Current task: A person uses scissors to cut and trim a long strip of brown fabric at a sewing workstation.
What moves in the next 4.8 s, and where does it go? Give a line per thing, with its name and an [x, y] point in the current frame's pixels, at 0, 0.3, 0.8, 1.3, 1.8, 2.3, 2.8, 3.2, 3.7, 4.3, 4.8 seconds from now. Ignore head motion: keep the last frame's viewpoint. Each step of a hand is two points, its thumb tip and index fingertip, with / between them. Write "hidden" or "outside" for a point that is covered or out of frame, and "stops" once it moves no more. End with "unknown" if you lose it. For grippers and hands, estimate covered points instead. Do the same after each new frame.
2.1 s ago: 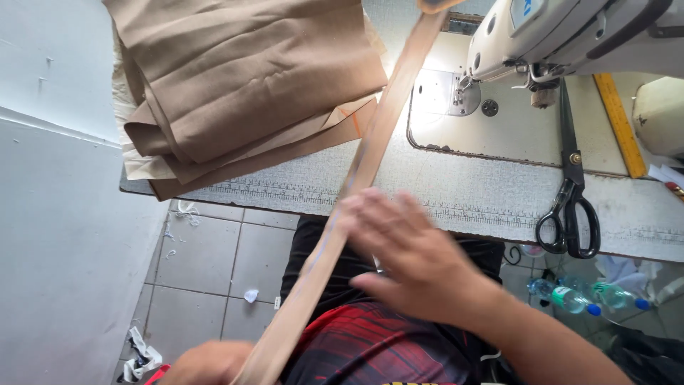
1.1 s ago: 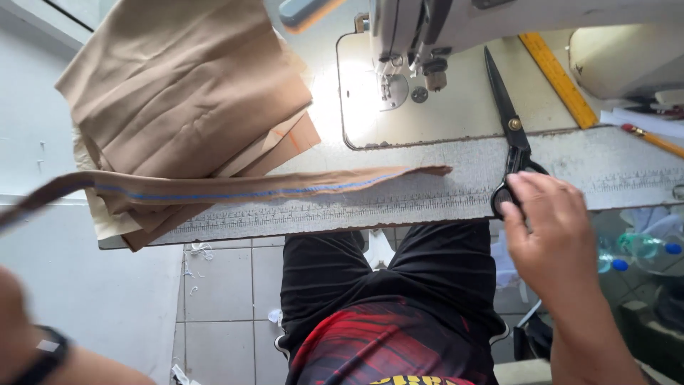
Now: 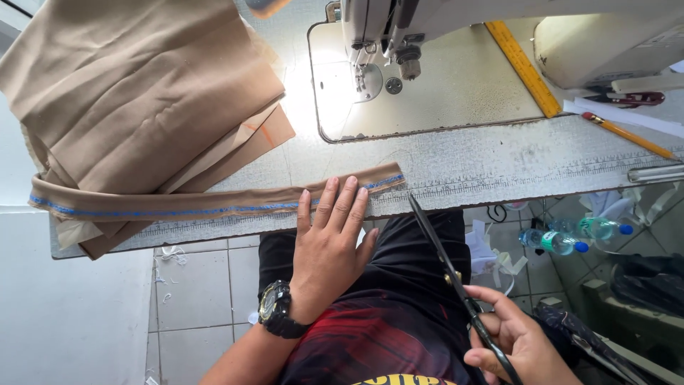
long brown fabric strip: [198, 206] [202, 209] [201, 210] [156, 227] [254, 323] [353, 335] [322, 291] [317, 321] [229, 202] [289, 47] [294, 73]
black tailor scissors: [453, 278] [432, 256] [427, 251] [499, 218] [500, 115] stops
left hand: [376, 228]/[367, 191] [378, 236]/[370, 199] [377, 238]/[369, 202] [358, 259]/[359, 267] [389, 349]/[384, 344] [366, 347]/[362, 343] [262, 319]/[265, 306] [323, 379]/[332, 367] [65, 123]/[55, 128] [322, 190]/[319, 158] [348, 240]/[343, 233]
right hand: [466, 351]/[464, 287] [433, 326]/[440, 266] [424, 318]/[435, 265] [485, 285]/[507, 220] [491, 191]/[505, 131] [433, 273]/[426, 267] [487, 238]/[488, 213] [383, 365]/[361, 301] [380, 322]/[373, 324] [432, 272]/[427, 264] [523, 221]/[521, 201]

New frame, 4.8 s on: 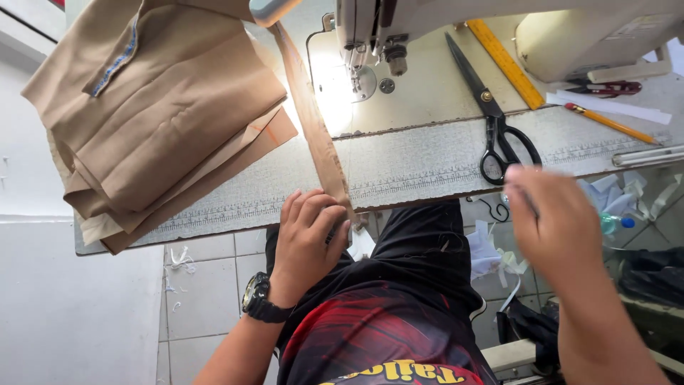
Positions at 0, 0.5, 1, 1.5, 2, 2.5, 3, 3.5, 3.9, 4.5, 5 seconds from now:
long brown fabric strip: [294, 70] [290, 63] [289, 52] [289, 52] [292, 77] [312, 108] [318, 120] [320, 121] [320, 122] [320, 121] [320, 127]
black tailor scissors: [487, 99] [505, 107] [508, 131] [518, 73] [489, 280] [427, 273] [410, 273] [409, 274] [409, 276] [410, 276] [406, 272]
left hand: [347, 221]/[342, 214] [340, 223]/[339, 217] [318, 238]/[322, 232] [321, 260]/[328, 256] [322, 225]/[335, 235] [363, 224]/[369, 227] [368, 226]/[370, 229] [368, 227]/[369, 231] [368, 227]/[371, 230] [368, 226]/[371, 230] [373, 228]/[374, 233]
right hand: [507, 198]/[505, 179] [512, 164]/[524, 111] [530, 191]/[519, 143] [526, 129]/[533, 85] [523, 338]/[497, 276] [440, 343]/[435, 287] [417, 340]/[419, 287] [414, 339]/[418, 289] [414, 340]/[417, 289] [413, 342]/[419, 290] [408, 334]/[414, 289]

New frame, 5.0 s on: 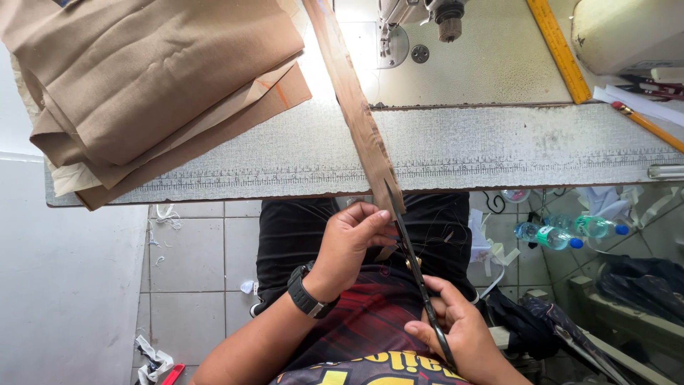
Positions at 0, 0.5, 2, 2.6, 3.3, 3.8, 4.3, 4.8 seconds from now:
long brown fabric strip: [348, 91] [351, 99] [357, 114] [355, 121] [350, 122] [354, 125] [359, 133] [364, 139]
black tailor scissors: [413, 262] [414, 264] [409, 256] [407, 251] [402, 244] [402, 241] [403, 244] [407, 248]
left hand: [388, 213]/[387, 219] [387, 221]/[386, 226] [387, 218]/[383, 224] [390, 235]/[382, 241] [380, 227]/[377, 233] [387, 248]/[382, 253] [392, 265]/[384, 270] [383, 259]/[382, 263]
right hand: [408, 326]/[418, 279] [407, 329]/[418, 281] [403, 315]/[411, 271] [400, 311]/[408, 266] [396, 305]/[404, 261] [394, 301]/[402, 260] [395, 303]/[405, 263] [402, 310]/[409, 270]

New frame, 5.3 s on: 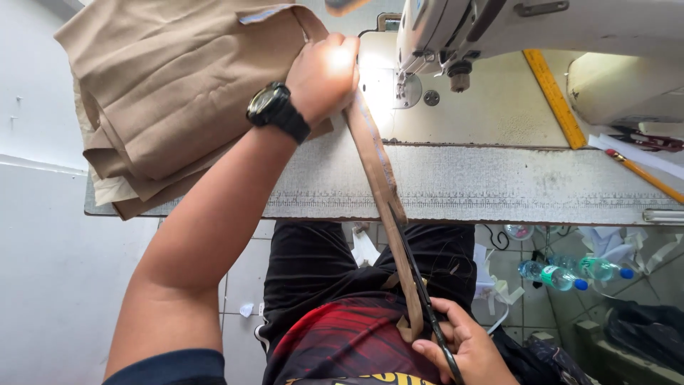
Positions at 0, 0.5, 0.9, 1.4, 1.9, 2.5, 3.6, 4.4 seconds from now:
long brown fabric strip: [372, 150] [374, 151] [384, 176] [387, 191] [389, 198] [390, 209] [393, 221] [390, 226]
left hand: [349, 68]/[345, 63] [334, 15]/outside [377, 232]/[378, 240] [397, 247]/[393, 257] [394, 237]/[390, 246] [395, 246]/[391, 253] stops
right hand: [416, 345]/[421, 302] [418, 349]/[424, 307] [416, 350]/[422, 308] [409, 345]/[418, 304] [412, 351]/[420, 310] [412, 349]/[419, 308] [405, 341]/[415, 301] [403, 335]/[414, 292]

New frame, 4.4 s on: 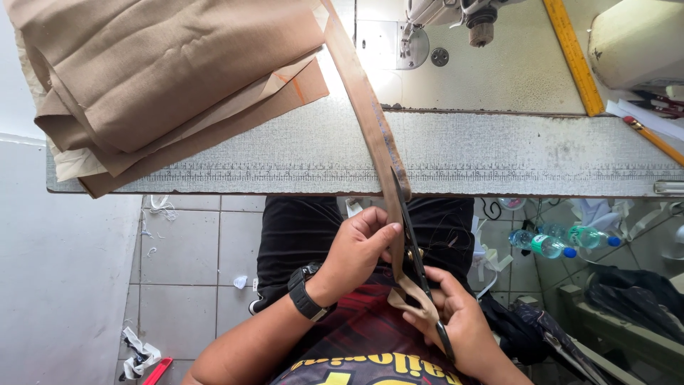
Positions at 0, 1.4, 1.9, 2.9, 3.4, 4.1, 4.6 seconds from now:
long brown fabric strip: [393, 203] [389, 209] [390, 212] [380, 197] [381, 203] [382, 212] [381, 217]
left hand: [398, 226]/[393, 233] [394, 215]/[390, 223] [396, 229]/[386, 238] [387, 220]/[380, 231] [385, 219]/[381, 230] [389, 226]/[380, 241] [383, 226]/[377, 238]

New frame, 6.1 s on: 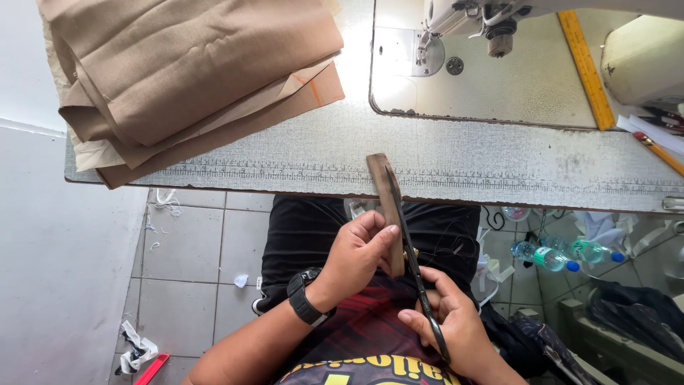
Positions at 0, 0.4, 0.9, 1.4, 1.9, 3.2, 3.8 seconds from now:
long brown fabric strip: [392, 230] [393, 233] [389, 235] [387, 237] [381, 237] [358, 233] [342, 267]
black tailor scissors: [410, 252] [410, 255] [406, 252] [403, 253] [404, 257] [487, 215] [578, 134]
left hand: [396, 227]/[386, 239] [396, 231]/[386, 243] [388, 225]/[383, 235] [386, 229]/[381, 238] [380, 230]/[377, 238] [362, 249]/[361, 250] [359, 286]/[359, 281]
right hand: [401, 314]/[411, 270] [401, 319]/[412, 272] [398, 316]/[408, 269] [395, 316]/[406, 270] [396, 319]/[407, 274] [461, 263]/[494, 208] [372, 316]/[375, 293]

